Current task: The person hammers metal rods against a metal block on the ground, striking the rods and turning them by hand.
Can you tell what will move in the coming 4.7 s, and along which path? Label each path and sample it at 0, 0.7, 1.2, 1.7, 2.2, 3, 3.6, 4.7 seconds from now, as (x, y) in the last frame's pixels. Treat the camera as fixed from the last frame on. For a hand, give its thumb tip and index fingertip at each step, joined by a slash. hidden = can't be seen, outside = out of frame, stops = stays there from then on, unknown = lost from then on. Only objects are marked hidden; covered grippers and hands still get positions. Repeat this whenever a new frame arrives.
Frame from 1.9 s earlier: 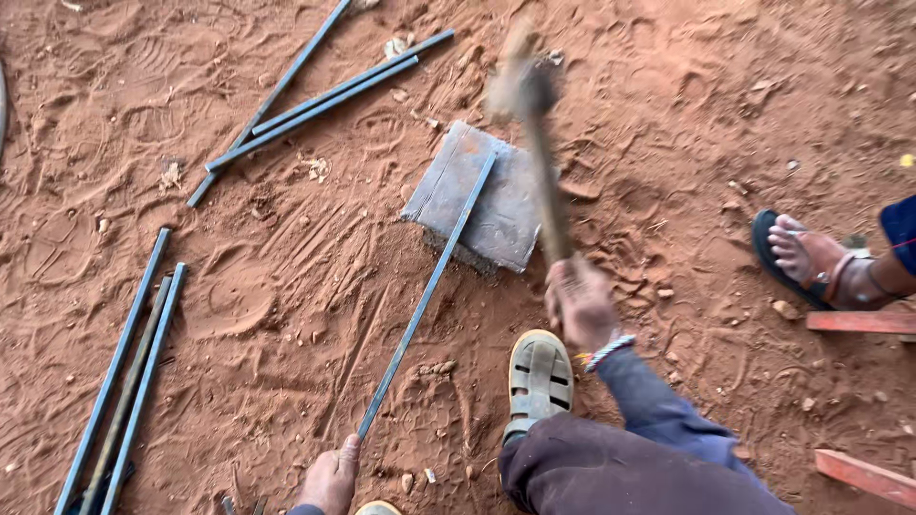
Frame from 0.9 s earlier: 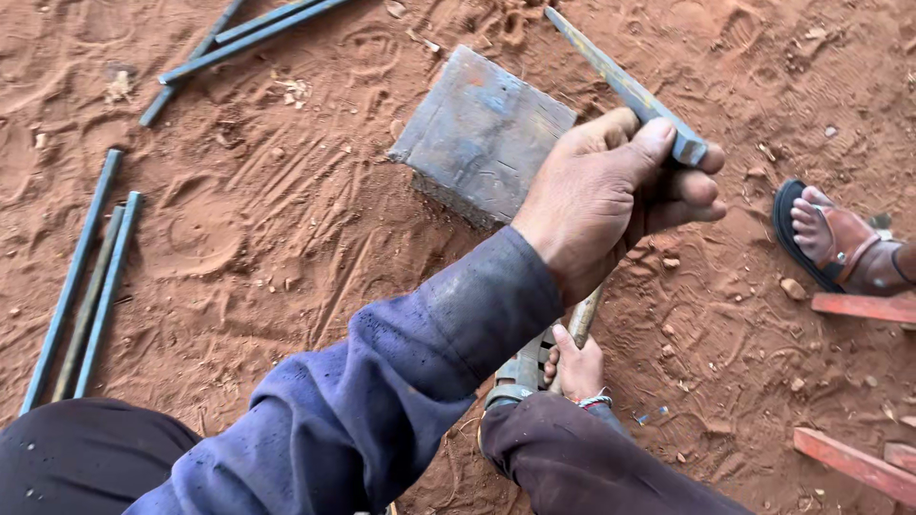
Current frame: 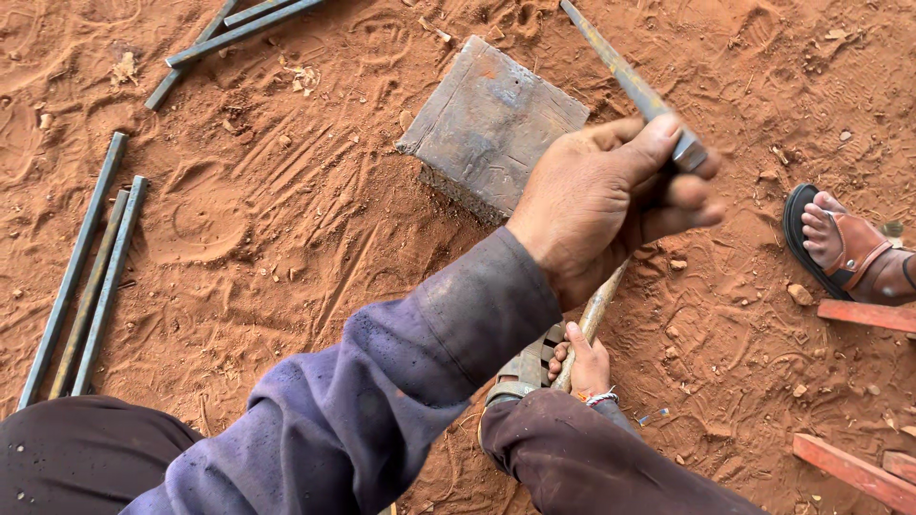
long square metal rod: (633, 83) (525, 71) (504, 102) (487, 122) (490, 133) (656, 64) (667, 54) (638, 61)
hammer with wooden handle: (607, 289) (768, 123) (589, 72) (554, 72) (586, 205) (612, 272) stops
left hand: (660, 118)/(691, 155) (459, 189)/(448, 205) (444, 220)/(435, 236) (417, 280)/(408, 290) (424, 282)/(429, 305) (664, 92)/(706, 138) (674, 74)/(702, 139) (675, 97)/(693, 136)
right hand: (574, 326)/(568, 338) (652, 283)/(648, 270) (603, 240)/(586, 252) (590, 238)/(580, 259) (584, 307)/(562, 326) (566, 329)/(565, 342) stops

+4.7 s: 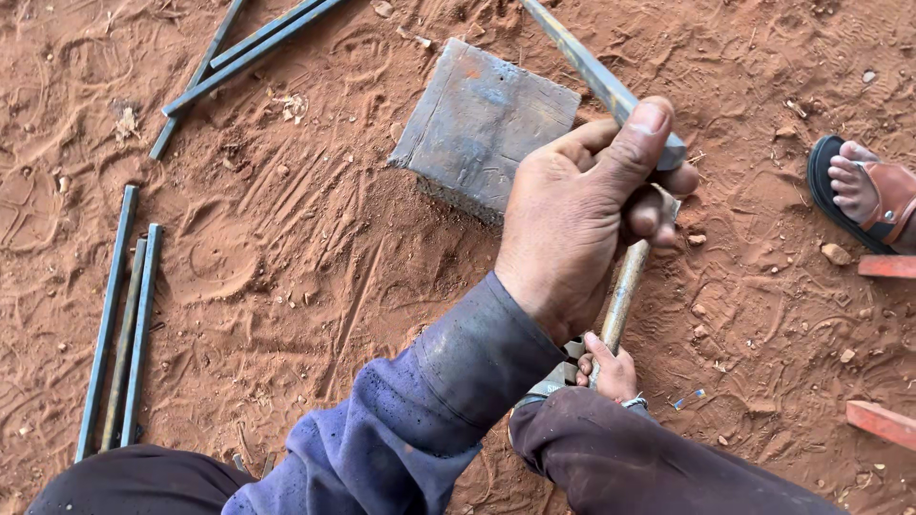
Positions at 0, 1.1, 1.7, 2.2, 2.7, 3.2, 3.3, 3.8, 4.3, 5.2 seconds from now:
long square metal rod: (601, 79) (505, 136) (518, 72) (507, 99) (506, 109) (515, 123) (541, 142) (630, 65) (624, 58) (603, 71)
hammer with wooden handle: (630, 269) (650, 257) (863, 125) (560, 131) (559, 140) (638, 242) (647, 262) (644, 273) (628, 317) (631, 322)
left hand: (645, 111)/(672, 147) (476, 310)/(491, 308) (475, 177)/(473, 200) (476, 184)/(470, 208) (454, 236)/(455, 260) (509, 272)/(501, 277) (552, 257)/(557, 285) (664, 96)/(716, 122) (662, 84)/(703, 120) (627, 92)/(678, 110)
right hand: (591, 335)/(590, 349) (605, 342)/(606, 353) (690, 272)/(696, 257) (590, 219)/(581, 240) (593, 235)/(578, 262) (609, 305)/(606, 325) (615, 317)/(612, 338) (606, 325)/(606, 338) (602, 332)/(605, 341) (609, 332)/(613, 343)

